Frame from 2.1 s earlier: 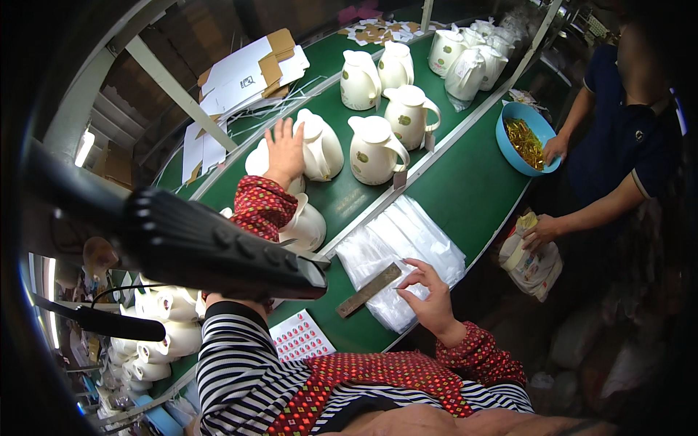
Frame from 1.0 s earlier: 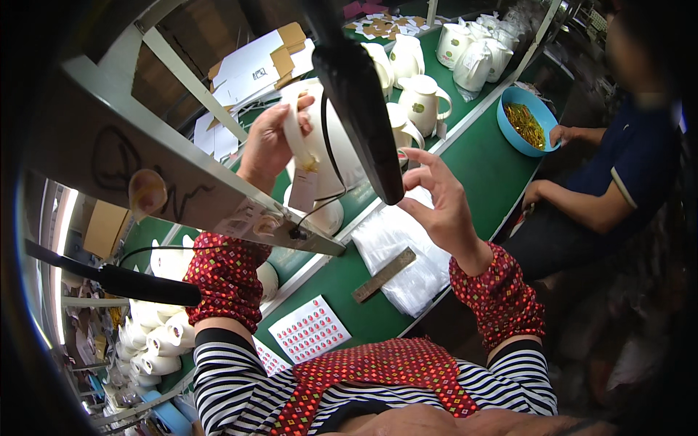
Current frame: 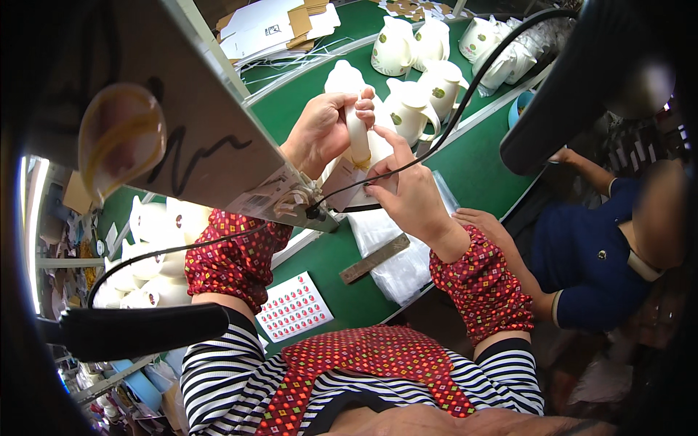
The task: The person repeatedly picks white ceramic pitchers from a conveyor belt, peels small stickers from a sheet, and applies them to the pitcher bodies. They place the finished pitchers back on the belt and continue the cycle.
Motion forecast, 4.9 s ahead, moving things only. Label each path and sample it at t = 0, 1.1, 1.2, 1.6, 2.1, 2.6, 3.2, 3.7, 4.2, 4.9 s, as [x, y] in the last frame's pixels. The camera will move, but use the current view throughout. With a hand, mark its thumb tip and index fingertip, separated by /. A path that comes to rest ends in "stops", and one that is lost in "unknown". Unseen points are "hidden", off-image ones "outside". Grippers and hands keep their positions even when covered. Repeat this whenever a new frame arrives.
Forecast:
white pitcher: [361, 156] [291, 59] [298, 78] [297, 101] stops
white pitcher: [316, 178] [316, 178] [316, 178] [316, 178] [337, 164] [345, 156] [353, 187] [357, 190] [360, 192] [342, 143]
left hand: [357, 98]/[367, 93] [303, 69]/[306, 64] [304, 81]/[299, 77] [309, 136]/[301, 101] [346, 152]/[333, 120] [338, 123]/[327, 123] [352, 136]/[344, 145] [356, 136]/[348, 145] [356, 138]/[350, 145] [359, 136]/[339, 107]
right hand: [375, 188]/[376, 131] [392, 236]/[402, 211] [387, 247]/[389, 233] [399, 251]/[398, 238] [398, 225]/[398, 217] [374, 218]/[372, 216] [378, 221]/[377, 215] [379, 225]/[376, 217] [377, 226]/[380, 209] [391, 236]/[409, 203]

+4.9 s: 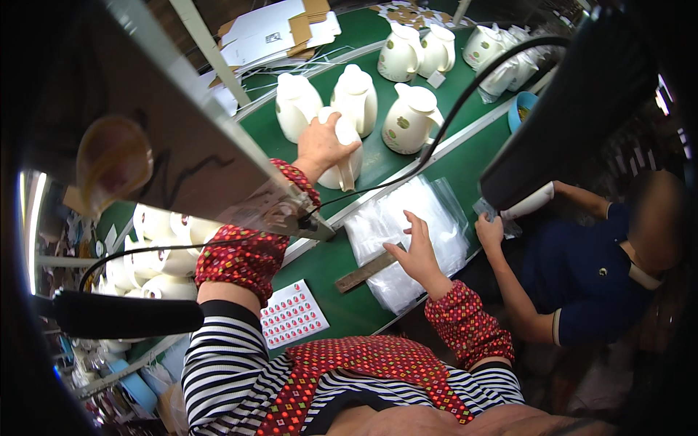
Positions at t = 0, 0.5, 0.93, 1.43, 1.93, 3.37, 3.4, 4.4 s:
white pitcher: [340, 153] [319, 171] stops
white pitcher: hidden [245, 246] [245, 246] [245, 246] [245, 246] [242, 267] [240, 276] [265, 346]
sheet of red and green stickers: [291, 315] [291, 315] [282, 318] [293, 309] [285, 320] [259, 341] stops
left hand: [357, 146]/[338, 116] [222, 197]/[204, 183] [268, 314]/[248, 301] [301, 301]/[287, 280] [292, 297]/[293, 297] [242, 269]/[249, 267] [233, 270]/[241, 264] [234, 314]/[239, 311]
right hand: [387, 246]/[405, 213] [328, 291]/[327, 274] [287, 286]/[285, 271] [317, 289]/[318, 262] [303, 293]/[299, 287] [297, 318]/[294, 308] [295, 325]/[291, 316] [277, 370]/[275, 363]

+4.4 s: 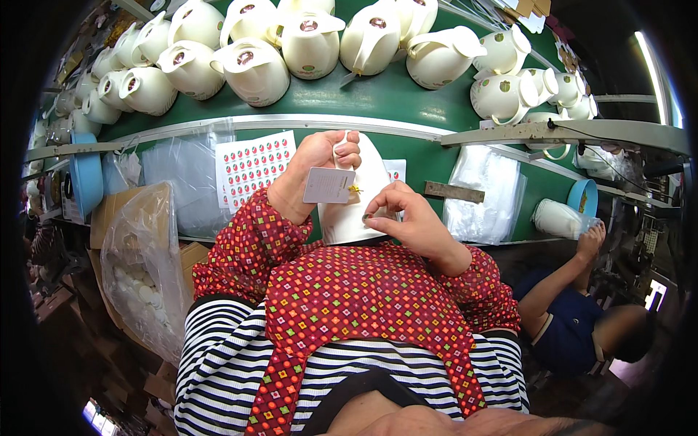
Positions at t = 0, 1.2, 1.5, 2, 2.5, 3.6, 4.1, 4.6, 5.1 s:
white pitcher: [354, 191] [321, 102] [315, 118] stops
sheet of red and green stickers: [396, 174] [364, 189] [362, 191] [378, 195] [391, 187] [389, 197] [401, 192] [412, 193] [418, 192]
left hand: [348, 133]/[360, 134] [316, 136]/[327, 143] [299, 173]/[293, 175] [335, 196]/[336, 186] [342, 194]/[339, 161] [344, 186]/[349, 183] [343, 173]/[354, 185] [350, 171]/[359, 185] [352, 171]/[359, 187]
right hand: [370, 225]/[370, 215] [383, 190]/[396, 160] [381, 193]/[396, 160] [402, 192]/[399, 176] [417, 203]/[417, 180] [386, 193]/[388, 168] [376, 188]/[376, 179] [376, 187]/[376, 159] [380, 184]/[395, 142]

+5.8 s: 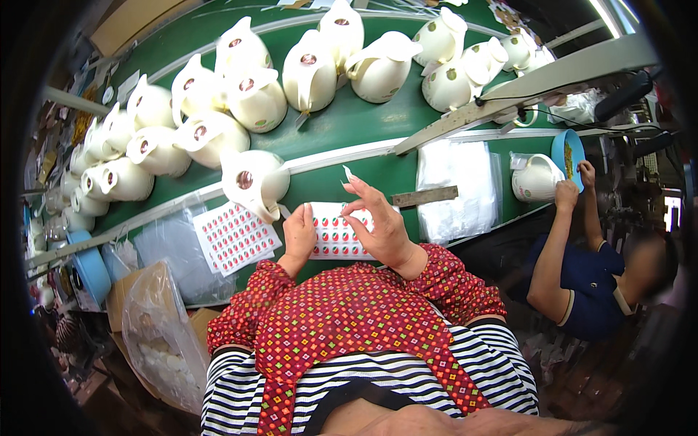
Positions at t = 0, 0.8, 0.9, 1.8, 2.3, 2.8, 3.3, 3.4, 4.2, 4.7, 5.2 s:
white pitcher: [382, 68] [391, 75] [381, 72] [342, 216] [335, 231] [343, 239] [360, 165] [378, 154] [395, 166] stops
white pitcher: [341, 32] [341, 32] [341, 32] [341, 32] [341, 32] [341, 32] [341, 32] [341, 32] [362, 35] [384, 48] [358, 162]
sheet of red and green stickers: [338, 231] [375, 226] stops
left hand: [309, 205]/[311, 215] [366, 72]/[354, 64] [373, 81]/[357, 78] [337, 163]/[351, 155] [334, 176]/[338, 180] [339, 181]/[352, 173] [380, 200]/[388, 201] [391, 195]/[396, 200] [353, 39]/[367, 18] [380, 54]/[391, 40] [344, 92]/[348, 103]
right hand: [350, 220]/[351, 182] [407, 245]/[431, 215] [409, 244]/[438, 212] [375, 259]/[378, 197] [354, 269]/[342, 217] [355, 268]/[355, 242] [412, 220]/[448, 183] [422, 217]/[455, 185] [435, 207]/[439, 200] [444, 234]/[453, 224] [448, 239]/[463, 195]

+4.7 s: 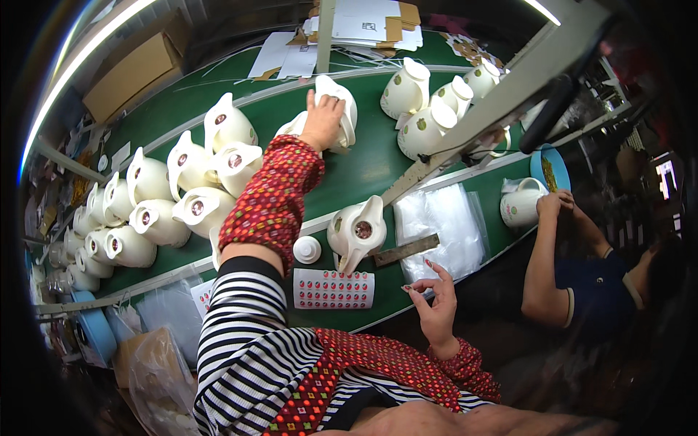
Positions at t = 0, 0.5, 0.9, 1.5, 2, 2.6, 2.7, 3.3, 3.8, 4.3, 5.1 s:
white pitcher: [336, 112] [313, 240] [330, 304] [328, 300] [321, 301] [297, 290] [297, 290] [294, 295] stops
white pitcher: [292, 129] [292, 129] [292, 129] [292, 129] [292, 129] [292, 129] [292, 129] [313, 155] [298, 193] [328, 313] [325, 320]
left hand: [334, 119]/[342, 103] [286, 177]/[294, 185] [316, 258]/[323, 261] [315, 257]/[319, 261] [303, 262]/[305, 265] [300, 326]/[302, 310] [289, 330]/[296, 314] [295, 162]/[312, 142] [273, 149]/[273, 153] [329, 254]/[325, 265] [323, 256]/[319, 263]
right hand: [411, 292]/[418, 282] [392, 310]/[401, 266] [340, 352]/[324, 302] [334, 348]/[314, 300] [330, 349]/[325, 291] [365, 303]/[376, 264] [366, 300]/[374, 264] [374, 286]/[377, 276] [380, 292]/[379, 282] [343, 360]/[344, 351] [337, 358]/[349, 307]

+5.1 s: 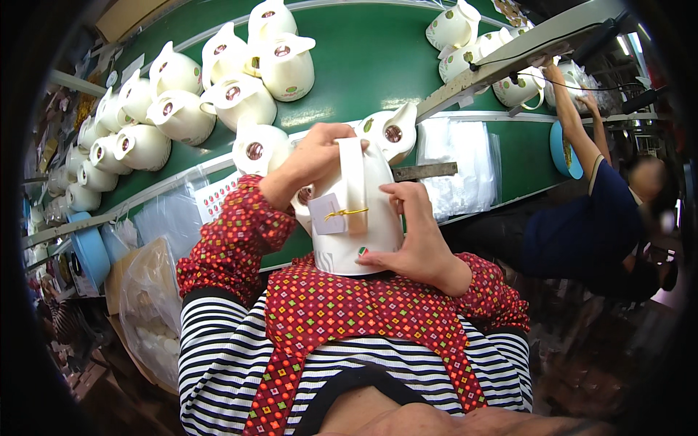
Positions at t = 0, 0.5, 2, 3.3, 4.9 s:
white pitcher: [388, 134] [388, 134] [388, 134] [372, 142] [378, 142]
white pitcher: [304, 203] [304, 203] [299, 219] [294, 213] [294, 213]
white pitcher: [356, 209] [339, 75] [341, 92] stops
small white round lid: [335, 150] [335, 150] [298, 142] hidden [410, 116]
left hand: [363, 141]/[355, 150] [337, 92]/[344, 78] [296, 259]/[285, 232] [399, 171]/[386, 162] [403, 182]/[387, 170]
right hand: [366, 251]/[388, 191] [372, 207]/[376, 191] [298, 157]/[306, 139] [416, 147]/[391, 125] [387, 142]/[404, 119]

